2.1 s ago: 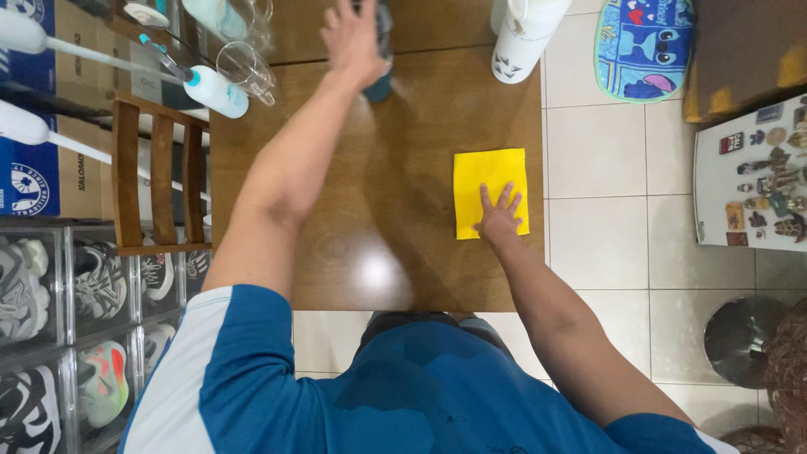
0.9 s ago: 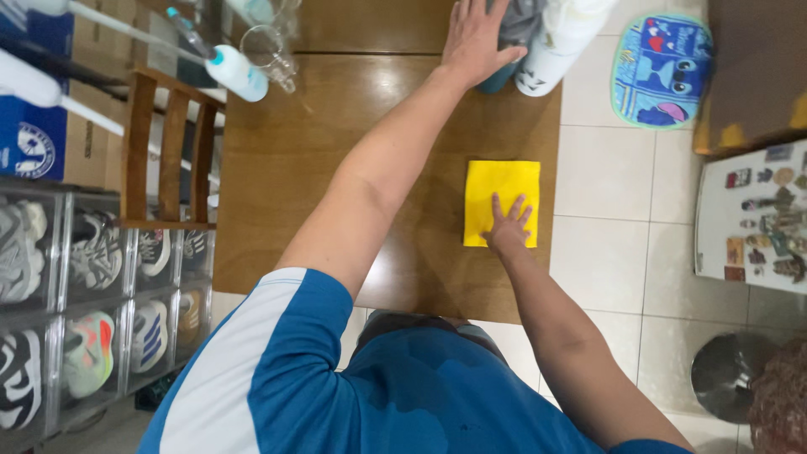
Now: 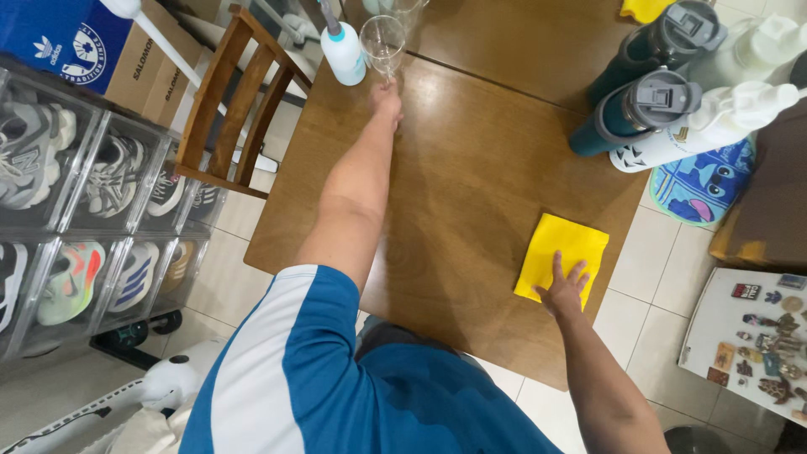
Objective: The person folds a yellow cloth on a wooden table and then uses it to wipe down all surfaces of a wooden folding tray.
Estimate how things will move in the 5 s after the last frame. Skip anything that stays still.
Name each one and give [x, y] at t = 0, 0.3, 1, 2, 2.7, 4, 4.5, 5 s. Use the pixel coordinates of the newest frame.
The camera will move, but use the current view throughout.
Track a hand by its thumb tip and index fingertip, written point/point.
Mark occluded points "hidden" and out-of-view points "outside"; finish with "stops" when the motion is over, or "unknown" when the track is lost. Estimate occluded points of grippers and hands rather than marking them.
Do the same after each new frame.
yellow cloth: [561, 261] [561, 261] [561, 261] [561, 261] [561, 261] [432, 175] [424, 106] [486, 103]
clear glass mug: [383, 44] [382, 50] [537, 117] [565, 120] [575, 117] stops
white and blue spray bottle: [342, 52] [342, 52] [342, 52] [342, 52] [355, 61] [349, 57] stops
left hand: [395, 76]/[391, 86] [397, 78]/[399, 82] [521, 148]/[521, 155] [546, 150]/[533, 151] [376, 79]/[324, 65] [407, 195]/[419, 169] [434, 113]/[431, 92] [503, 106]/[501, 89]
right hand: [530, 287]/[557, 249] [530, 291]/[557, 251] [511, 228]/[533, 196] [551, 249]/[568, 225] [444, 146]/[448, 121] [422, 223]/[410, 206] [428, 142]/[428, 120] [488, 133]/[492, 113]

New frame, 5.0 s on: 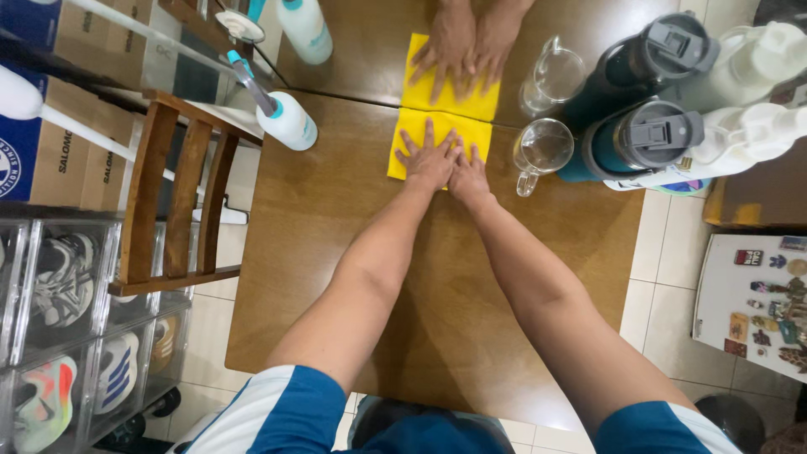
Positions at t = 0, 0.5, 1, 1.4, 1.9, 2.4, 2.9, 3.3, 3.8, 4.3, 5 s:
yellow cloth: [440, 149] [451, 188] [438, 286] [420, 304] [416, 185] [452, 299] [453, 326] [446, 320] [466, 341] [481, 347] [509, 363]
white and blue spray bottle: [285, 120] [285, 120] [285, 120] [285, 120] [285, 120] [285, 120] [285, 120] [283, 127] [302, 120] [421, 133] [453, 139]
left hand: [459, 151]/[453, 131] [462, 193]/[460, 172] [450, 295]/[446, 271] [441, 312]/[426, 274] [448, 197]/[423, 155] [475, 321]/[464, 274] [310, 147]/[241, 152] [247, 103]/[240, 105] [289, 104]/[275, 96] [425, 124]/[418, 110] [479, 127]/[466, 121]
right hand: [448, 171]/[448, 149] [455, 208]/[452, 187] [446, 305]/[447, 284] [473, 352]/[467, 325] [506, 420]/[511, 394] [492, 398]/[493, 372] [464, 382]/[461, 350] [471, 376]/[462, 349] [487, 403]/[486, 370] [504, 406]/[509, 373] [474, 375]/[496, 342]

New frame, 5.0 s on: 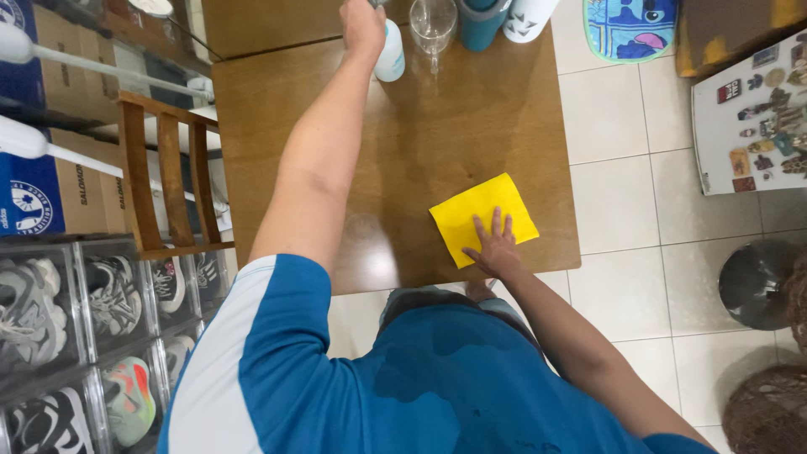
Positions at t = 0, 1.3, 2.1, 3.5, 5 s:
yellow cloth: [484, 221] [525, 92] [429, 132] [284, 133] [378, 125]
white and blue spray bottle: [388, 50] [369, 42] stops
left hand: [381, 6]/[369, 5] [402, 326]/[396, 324] [381, 331]/[377, 329] [304, 143]/[288, 114] [404, 145]/[384, 115]
right hand: [463, 249]/[477, 216] [492, 99]/[512, 64] [400, 148]/[406, 111] [358, 160]/[345, 133] [422, 166]/[409, 143]

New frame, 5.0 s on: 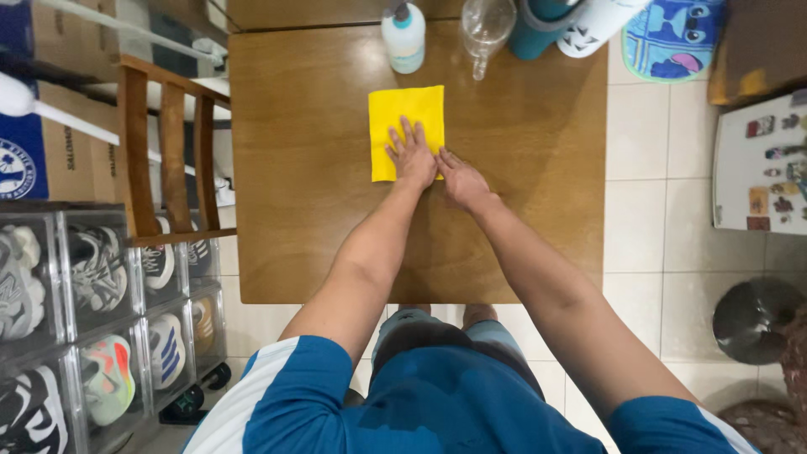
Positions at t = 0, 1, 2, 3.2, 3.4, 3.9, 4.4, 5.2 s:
yellow cloth: [407, 134] [564, 120] [549, 155] [474, 144] [467, 159] [431, 140] [414, 157] [338, 153]
left hand: [433, 158]/[415, 123] [562, 149]/[582, 128] [550, 188]/[570, 162] [476, 178]/[493, 149] [468, 199]/[489, 168] [430, 174]/[449, 145] [430, 194]/[435, 161] [358, 183]/[360, 155]
right hand: [449, 182]/[438, 155] [592, 184]/[588, 149] [578, 207]/[574, 178] [505, 189]/[500, 165] [500, 207]/[494, 181] [466, 185]/[459, 162] [446, 203]/[440, 179] [378, 191]/[368, 169]

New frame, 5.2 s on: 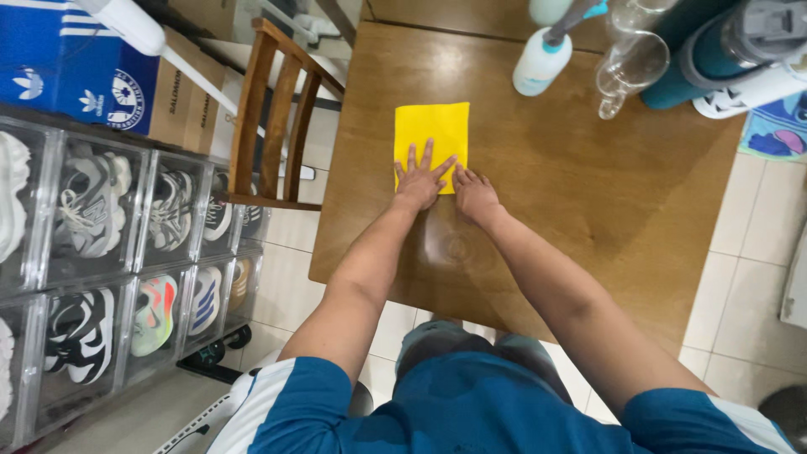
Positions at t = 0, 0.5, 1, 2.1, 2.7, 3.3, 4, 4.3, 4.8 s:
yellow cloth: [431, 149] [392, 151] [357, 181] [447, 181] [513, 203] [556, 233] [605, 233] [625, 204] [646, 238]
left hand: [444, 184]/[454, 157] [409, 183]/[417, 157] [381, 210]/[383, 182] [465, 218]/[475, 190] [523, 241]/[540, 219] [562, 273]/[582, 251] [610, 275]/[631, 253] [627, 247]/[647, 223] [642, 278]/[667, 259]
right hand: [458, 196]/[454, 172] [426, 204]/[417, 172] [400, 224]/[390, 193] [475, 223]/[474, 201] [535, 262]/[538, 228] [573, 285]/[577, 257] [626, 288]/[627, 258] [644, 269]/[645, 234] [660, 312]/[664, 269]

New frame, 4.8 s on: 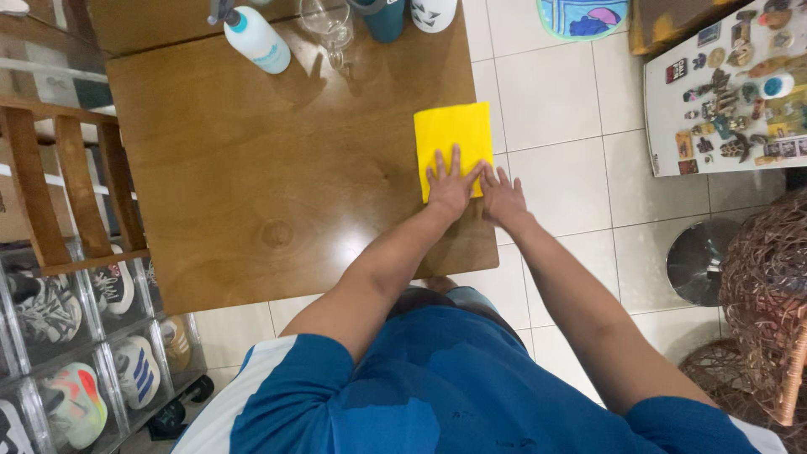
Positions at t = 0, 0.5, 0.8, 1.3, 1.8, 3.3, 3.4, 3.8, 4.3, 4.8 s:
yellow cloth: [455, 151] [441, 186] [462, 171] [454, 205] [486, 221] [487, 146] [493, 181] [511, 232] [503, 240] [445, 254]
left hand: [470, 188]/[482, 162] [455, 220]/[467, 197] [471, 211]/[485, 182] [462, 247]/[469, 214] [490, 263]/[505, 235] [417, 268]/[410, 243] [415, 270]/[409, 243] [400, 285]/[400, 258] [398, 289]/[399, 263] [432, 293]/[443, 264]
right hand: [490, 212]/[482, 172] [479, 233]/[472, 207] [492, 227]/[486, 193] [489, 256]/[481, 231] [513, 270]/[510, 241] [494, 139]/[506, 117] [500, 175]/[511, 153] [520, 230]/[528, 213] [506, 238]/[511, 240] [443, 252]/[427, 250]

